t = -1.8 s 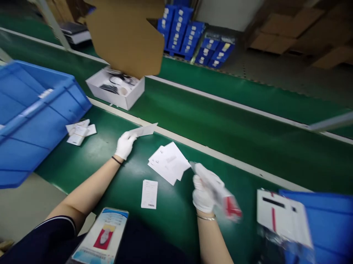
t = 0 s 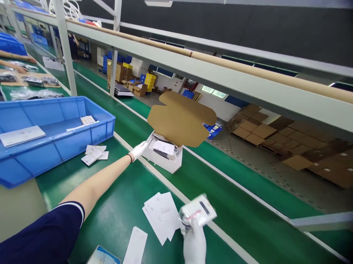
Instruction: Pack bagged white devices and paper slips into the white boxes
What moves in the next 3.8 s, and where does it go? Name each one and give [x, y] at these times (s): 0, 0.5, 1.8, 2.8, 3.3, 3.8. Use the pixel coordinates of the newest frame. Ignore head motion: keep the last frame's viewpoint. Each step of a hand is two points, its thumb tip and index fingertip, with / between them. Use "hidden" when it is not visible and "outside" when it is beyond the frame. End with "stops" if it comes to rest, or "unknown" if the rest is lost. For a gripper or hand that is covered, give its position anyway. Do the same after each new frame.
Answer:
bagged white device with cable: [199, 211] [162, 150] hidden hidden hidden hidden
white box with brown lid: [164, 153] [168, 156] [194, 171] [223, 189] [236, 199] [236, 203]
left hand: [147, 143]/[145, 140] [156, 159]/[156, 154] [172, 179]/[177, 175] [192, 191]/[198, 191] [201, 196]/[210, 194] [215, 206]/[208, 201]
right hand: [193, 213]/[190, 208] [164, 147]/[163, 143] [179, 164]/[182, 163] [194, 175]/[198, 177] unknown

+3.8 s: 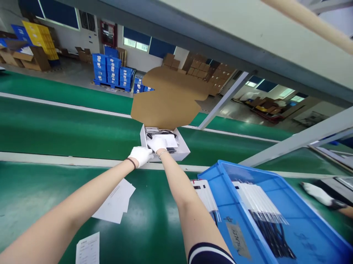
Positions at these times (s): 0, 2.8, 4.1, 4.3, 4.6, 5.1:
white box with brown lid: [165, 144] [201, 164] stops
white printed paper sheet: [121, 194] [121, 194] [118, 189] [120, 189] [117, 188] [119, 201]
left hand: [155, 155]/[151, 155] [61, 213]/[74, 202] [79, 194]/[86, 188] [79, 194]/[86, 188] [78, 194]/[85, 188] [56, 208]/[92, 203]
right hand: [147, 139]/[151, 141] [151, 174]/[154, 166] [124, 194]/[129, 183] [125, 193]/[131, 181] [126, 189]/[130, 186] [125, 194]/[127, 196]

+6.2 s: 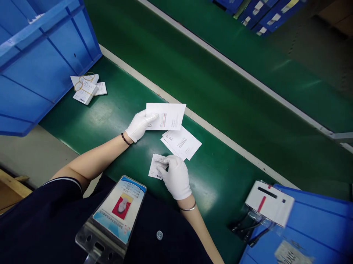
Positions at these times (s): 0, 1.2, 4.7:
white printed paper sheet: [166, 117] [186, 139] [161, 99]
small white paper slip: [158, 166] [167, 132] [152, 105]
bagged white device with cable: [268, 203] [258, 187] [253, 169]
left hand: [159, 115]/[161, 110] [171, 137]/[176, 134] [159, 106]/[157, 100]
right hand: [159, 166]/[164, 164] [250, 191]/[258, 192] [252, 166]/[243, 155]

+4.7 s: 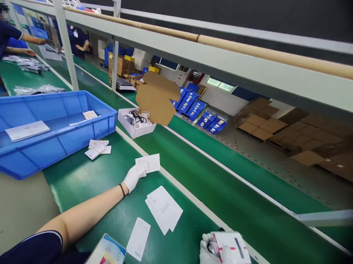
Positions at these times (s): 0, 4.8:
bagged white device with cable: [231, 248] [205, 167]
right hand: [224, 239]/[219, 228] [196, 171]/[197, 170]

